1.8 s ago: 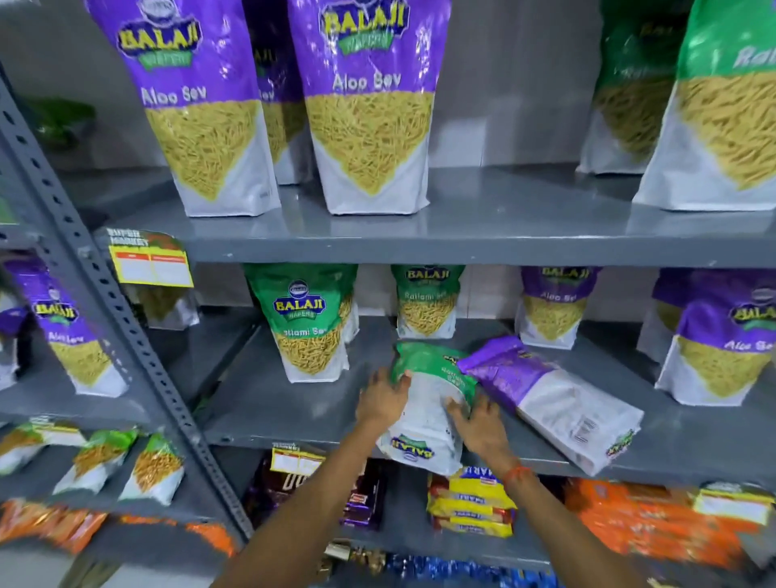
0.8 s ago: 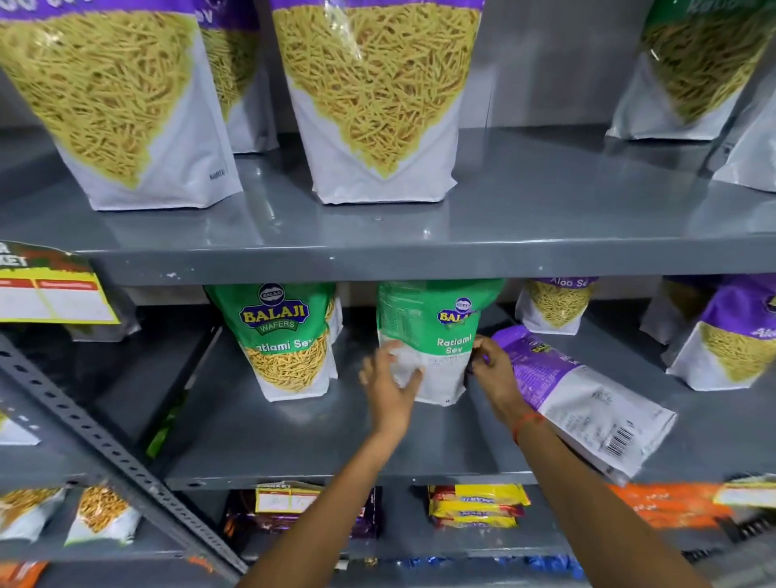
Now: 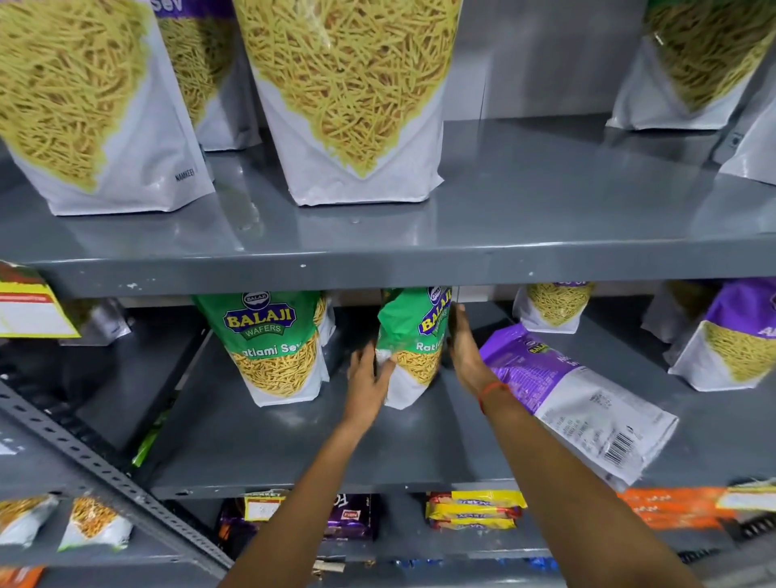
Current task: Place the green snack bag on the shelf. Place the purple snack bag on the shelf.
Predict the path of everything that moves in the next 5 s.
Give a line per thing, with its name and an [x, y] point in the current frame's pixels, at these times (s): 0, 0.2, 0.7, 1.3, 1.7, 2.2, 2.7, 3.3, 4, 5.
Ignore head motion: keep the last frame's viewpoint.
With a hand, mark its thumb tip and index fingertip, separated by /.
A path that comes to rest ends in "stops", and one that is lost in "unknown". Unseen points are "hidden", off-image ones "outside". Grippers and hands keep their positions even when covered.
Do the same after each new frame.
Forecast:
purple Aloo Sev snack bag: [580, 402] [580, 402] [580, 402] [584, 398] [573, 402] [609, 341] [618, 336] [609, 338] [606, 319] [606, 319]
purple Aloo Sev snack bag: [731, 336] [731, 336] [731, 336] [731, 336] [731, 336] [731, 336] [731, 336] [731, 336] [731, 336] outside
left hand: [399, 358]/[381, 341] [391, 356]/[370, 350] [364, 338]/[362, 342] [506, 391]/[482, 370] [567, 406]/[577, 422] [576, 323]/[583, 315] [622, 369]/[609, 353] [597, 358]/[582, 341] [681, 352]/[635, 313] outside/[755, 412]
right hand: [453, 306]/[437, 307] [450, 314]/[432, 312] [472, 337]/[467, 340] [525, 350]/[530, 334] [597, 374]/[594, 388] [632, 343]/[631, 333] [648, 364]/[639, 346] [648, 349]/[645, 337] [712, 334]/[719, 310] outside

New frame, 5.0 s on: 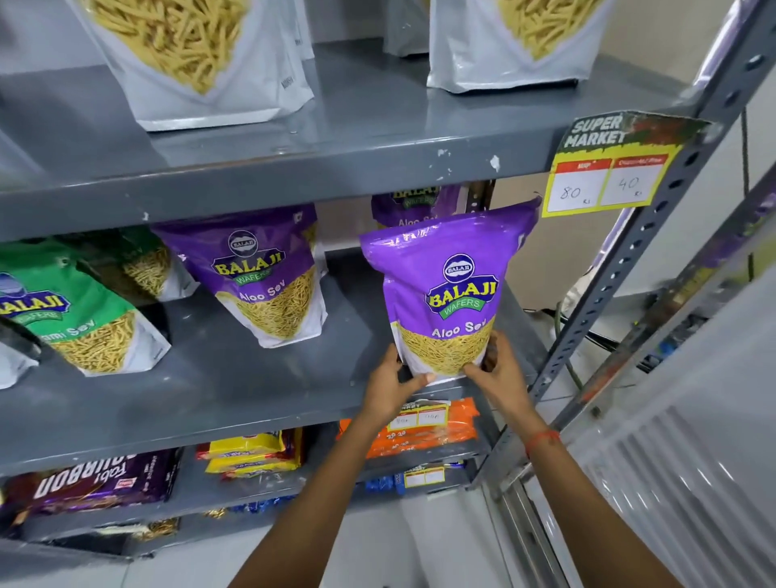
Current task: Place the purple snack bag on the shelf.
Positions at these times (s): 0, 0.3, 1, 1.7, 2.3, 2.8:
purple Aloo Sev snack bag: [257, 274] [257, 274] [257, 274] [267, 333] [257, 339] [262, 333]
left hand: [433, 377]/[412, 343] [438, 382]/[416, 347] [256, 317]/[193, 301] [264, 405]/[251, 370] stops
right hand: [459, 369]/[474, 335] [460, 374]/[478, 337] [301, 320]/[310, 292] [287, 371]/[291, 356] [301, 299]/[293, 296] [313, 303]/[316, 301]

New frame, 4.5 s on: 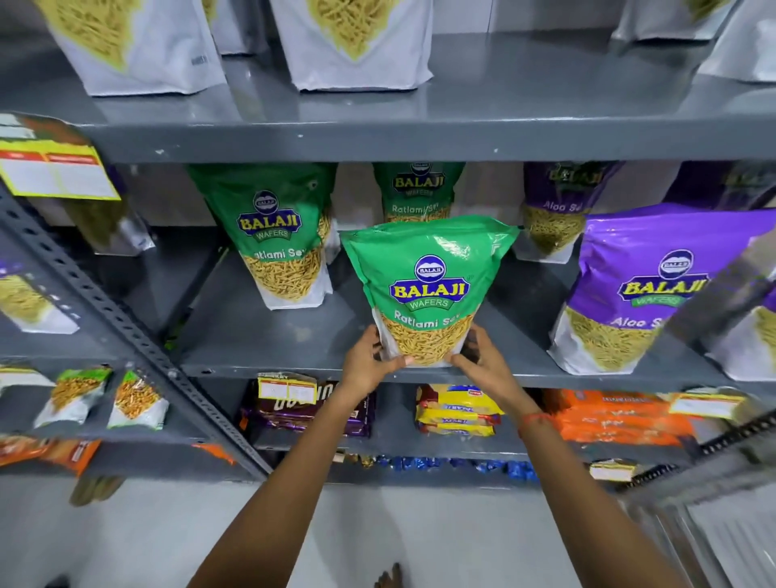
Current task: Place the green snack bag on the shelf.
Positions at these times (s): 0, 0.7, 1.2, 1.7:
green Ratlami Sev snack bag: [428, 293] [447, 294] stops
green Ratlami Sev snack bag: [274, 235] [274, 235] [285, 242] [265, 281]
left hand: [413, 362]/[392, 333] [318, 292]/[285, 262] [278, 295]/[269, 289] [245, 349]/[248, 332]
right hand: [444, 355]/[456, 323] [365, 287]/[375, 251] [283, 289]/[316, 258] [277, 349]/[304, 315]

